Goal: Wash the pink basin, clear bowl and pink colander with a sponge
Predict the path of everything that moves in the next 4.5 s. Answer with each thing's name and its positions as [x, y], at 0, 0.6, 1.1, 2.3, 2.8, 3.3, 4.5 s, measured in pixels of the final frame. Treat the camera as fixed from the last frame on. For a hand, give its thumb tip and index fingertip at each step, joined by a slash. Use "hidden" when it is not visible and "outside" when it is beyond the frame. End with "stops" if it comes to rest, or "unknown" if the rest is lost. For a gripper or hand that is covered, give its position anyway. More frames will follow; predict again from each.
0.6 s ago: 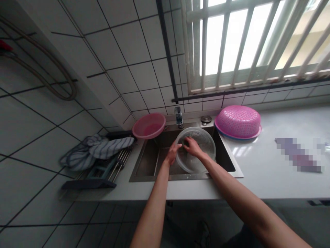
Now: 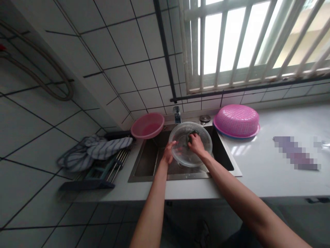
clear plastic bowl: [190, 145] [191, 147] [193, 148] [197, 149] stops
green sponge: [191, 137] [191, 142] [178, 152] [181, 141] [181, 146] [180, 147] [181, 144]
left hand: [176, 141]/[176, 137] [178, 142]/[177, 137] [179, 141]/[179, 138] [186, 149]/[183, 137] [188, 153]/[184, 141] [188, 153]/[183, 139] [188, 154]/[184, 143]
right hand: [189, 143]/[188, 137] [191, 145]/[190, 140] [178, 153]/[175, 153] [182, 143]/[181, 141] [180, 147]/[180, 146] [182, 148]/[180, 145] [182, 143]/[182, 142]

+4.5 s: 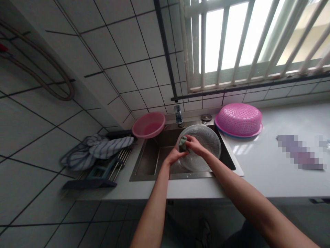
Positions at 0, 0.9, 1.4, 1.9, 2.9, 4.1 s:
green sponge: [183, 143] [182, 147] [181, 149] [182, 147] [181, 153] [187, 137]
right hand: [183, 143]/[183, 141] [182, 145]/[182, 143] [182, 150]/[181, 148] [184, 147]/[182, 146] [183, 154]/[184, 153] [185, 141]/[183, 140]

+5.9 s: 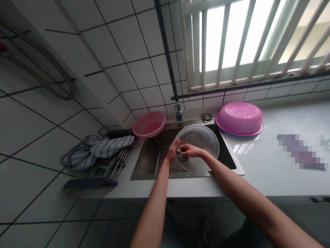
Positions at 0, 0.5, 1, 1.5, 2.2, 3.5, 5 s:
green sponge: [180, 154] [180, 157] [187, 135] [191, 132] [179, 144] [192, 133] [182, 150]
left hand: [180, 140]/[183, 139] [178, 140]/[183, 139] [181, 142]/[183, 136] [182, 145]/[183, 137] [184, 149]/[182, 135] [189, 149]/[183, 136] unknown
right hand: [182, 154]/[182, 153] [182, 158]/[182, 158] [187, 136]/[187, 136] [191, 131]/[191, 131] [180, 146]/[180, 144] [191, 133]/[191, 133] [180, 147]/[180, 146]

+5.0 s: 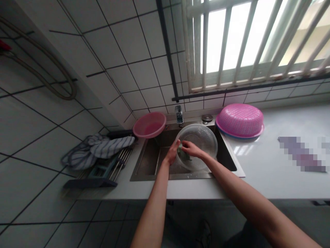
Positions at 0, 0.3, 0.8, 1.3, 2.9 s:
green sponge: [182, 151] [184, 141] [184, 147] [187, 139] [180, 151]
right hand: [181, 148]/[181, 148] [185, 140]/[185, 139] [182, 140]/[181, 142] [187, 137]/[186, 137] [178, 151]/[179, 150]

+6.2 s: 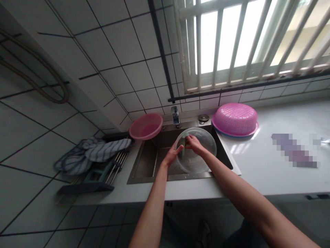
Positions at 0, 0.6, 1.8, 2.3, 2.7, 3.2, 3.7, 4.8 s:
clear plastic bowl: [196, 150] [195, 147] [196, 149] [196, 149] [191, 145] [195, 149] stops
green sponge: [183, 143] [182, 140] [184, 139] [188, 135] [179, 151] [181, 142] [182, 142] [185, 137]
left hand: [182, 145]/[182, 140] [178, 142]/[180, 138] [178, 142]/[180, 138] [181, 143]/[181, 139] [177, 142]/[173, 137] [179, 143]/[182, 140] stops
right hand: [185, 136]/[184, 138] [181, 140]/[180, 139] [186, 135]/[186, 135] [187, 134]/[188, 134] [178, 151]/[176, 149] [182, 142]/[182, 141] [182, 142]/[182, 141] [185, 137]/[185, 136]

